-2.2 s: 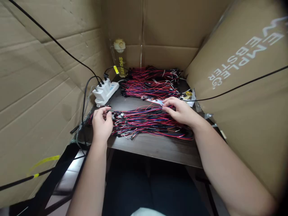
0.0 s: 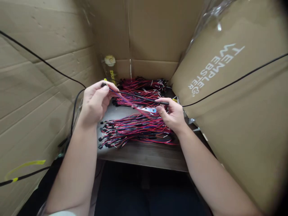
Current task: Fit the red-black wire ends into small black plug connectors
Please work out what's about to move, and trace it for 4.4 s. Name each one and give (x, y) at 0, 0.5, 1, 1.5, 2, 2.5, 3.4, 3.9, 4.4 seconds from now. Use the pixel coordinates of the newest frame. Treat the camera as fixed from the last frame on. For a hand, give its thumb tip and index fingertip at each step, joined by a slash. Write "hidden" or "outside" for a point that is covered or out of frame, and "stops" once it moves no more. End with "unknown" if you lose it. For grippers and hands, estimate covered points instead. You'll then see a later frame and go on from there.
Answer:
red-black-blue wire harness with black plug: (135, 102) (141, 113) (136, 106) (137, 103) (128, 116) (124, 111) stops
left hand: (109, 83)/(117, 90) (129, 112)/(133, 108) (113, 96)/(116, 95) (111, 93)/(114, 95) (96, 90)/(99, 93) (92, 89)/(96, 91) (95, 87)/(99, 92) (95, 88)/(99, 93) (94, 91)/(99, 92)
right hand: (155, 107)/(155, 101) (153, 111)/(153, 103) (164, 105)/(153, 111) (161, 107)/(157, 106) (157, 125)/(151, 127) (153, 132)/(152, 127) (148, 126)/(149, 121) (152, 129)/(149, 120) (153, 125)/(154, 118)

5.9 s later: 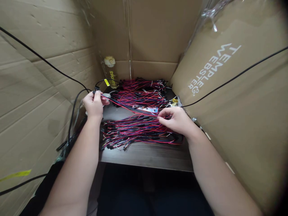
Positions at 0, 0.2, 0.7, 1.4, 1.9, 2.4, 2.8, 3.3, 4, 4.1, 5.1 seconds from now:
red-black-blue wire harness with black plug: (129, 109) (129, 109) (132, 110) (142, 115) (139, 117) (140, 120) (137, 120) (140, 114) (141, 118) (142, 119) (142, 125)
left hand: (100, 91)/(103, 93) (101, 90)/(103, 93) (111, 91)/(112, 95) (130, 104)/(132, 107) (125, 108)/(126, 108) (125, 106)/(127, 108) (128, 104)/(128, 108) (129, 109)/(129, 110) (129, 113)/(130, 114) (129, 113)/(130, 114) (124, 108)/(126, 112)
right hand: (159, 118)/(158, 120) (157, 119)/(158, 121) (150, 117)/(151, 119) (152, 110)/(155, 113) (158, 105)/(162, 110) (153, 117)/(158, 120) (141, 128)/(141, 129) (142, 116)/(145, 115) (145, 126)/(151, 122) (146, 125)/(151, 123) (147, 126)/(154, 124)

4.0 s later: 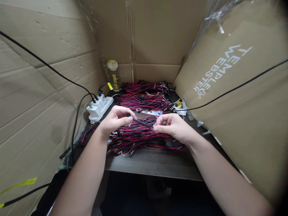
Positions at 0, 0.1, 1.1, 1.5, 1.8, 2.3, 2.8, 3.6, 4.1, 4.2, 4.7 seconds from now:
red-black-blue wire harness with black plug: (148, 124) (148, 125) (149, 131) (150, 137) (150, 140) (156, 141) (156, 142) (159, 137) (162, 137) stops
left hand: (135, 119)/(136, 119) (135, 119)/(136, 120) (130, 113)/(131, 118) (137, 119)/(133, 126) (141, 124)/(137, 129) (150, 131)/(145, 135) (150, 132)/(145, 136) (152, 128)/(151, 127) (153, 126)/(153, 128) (153, 127)/(153, 129) (155, 131)/(156, 130)
right hand: (152, 132)/(157, 128) (153, 132)/(158, 129) (154, 133)/(161, 130) (158, 145)/(161, 137) (152, 144)/(153, 137) (148, 138)/(150, 134) (149, 139)/(150, 133) (148, 131)/(152, 130) (151, 131)/(155, 131) (152, 131)/(155, 131) (155, 134)/(158, 134)

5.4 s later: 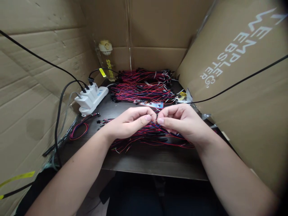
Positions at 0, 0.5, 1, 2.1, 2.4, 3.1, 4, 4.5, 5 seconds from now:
red-black-blue wire harness with black plug: (167, 133) (167, 133) (166, 134) (164, 143) (164, 142) stops
left hand: (154, 117)/(155, 124) (158, 129)/(152, 125) (157, 120)/(152, 125) (155, 127)/(146, 130) (155, 124)/(146, 129) (150, 126)/(145, 129) (148, 121)/(143, 126) (145, 115)/(143, 125) (147, 121)/(143, 129)
right hand: (155, 122)/(159, 126) (155, 123)/(158, 124) (154, 128)/(157, 126) (152, 130)/(155, 130) (152, 130)/(157, 131) (149, 130)/(154, 133) (162, 120)/(154, 123) (160, 125)/(160, 129) (161, 131)/(159, 123)

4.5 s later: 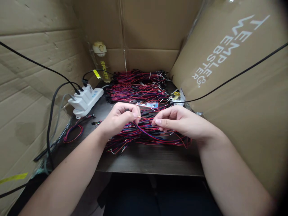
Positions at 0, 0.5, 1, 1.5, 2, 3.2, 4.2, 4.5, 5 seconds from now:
left hand: (139, 115)/(137, 125) (141, 121)/(137, 128) (144, 124)/(139, 129) (145, 124)/(140, 130) (145, 125)/(141, 130) (147, 122)/(143, 127) (143, 123)/(140, 127) (142, 120)/(140, 125) (141, 119)/(141, 122)
right hand: (153, 124)/(154, 128) (154, 130)/(153, 122) (147, 133)/(146, 124) (147, 135)/(146, 124) (146, 132)/(151, 129) (147, 128)/(152, 126) (145, 123)/(147, 125) (145, 122)/(146, 123) (145, 121)/(145, 122)

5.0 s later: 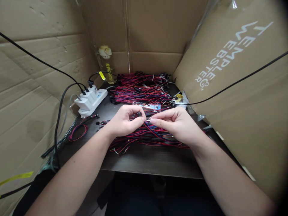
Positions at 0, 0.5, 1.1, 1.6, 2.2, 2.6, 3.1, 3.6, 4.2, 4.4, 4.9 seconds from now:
red-black-blue wire harness with black plug: (160, 136) (161, 131) (158, 108) (153, 94) (148, 81) (139, 96) (146, 101) (142, 96) hidden hidden hidden
left hand: (145, 119)/(144, 123) (148, 116)/(146, 119) (135, 98)/(140, 95) (149, 119)/(150, 113) (118, 95)/(118, 99) (112, 99)/(112, 100) (118, 107)/(117, 105) (111, 100)/(112, 100) (110, 95)/(112, 89) (117, 93)/(119, 89) (170, 134)/(175, 115)
right hand: (149, 122)/(148, 123) (158, 107)/(153, 114) (156, 113)/(156, 121) unknown

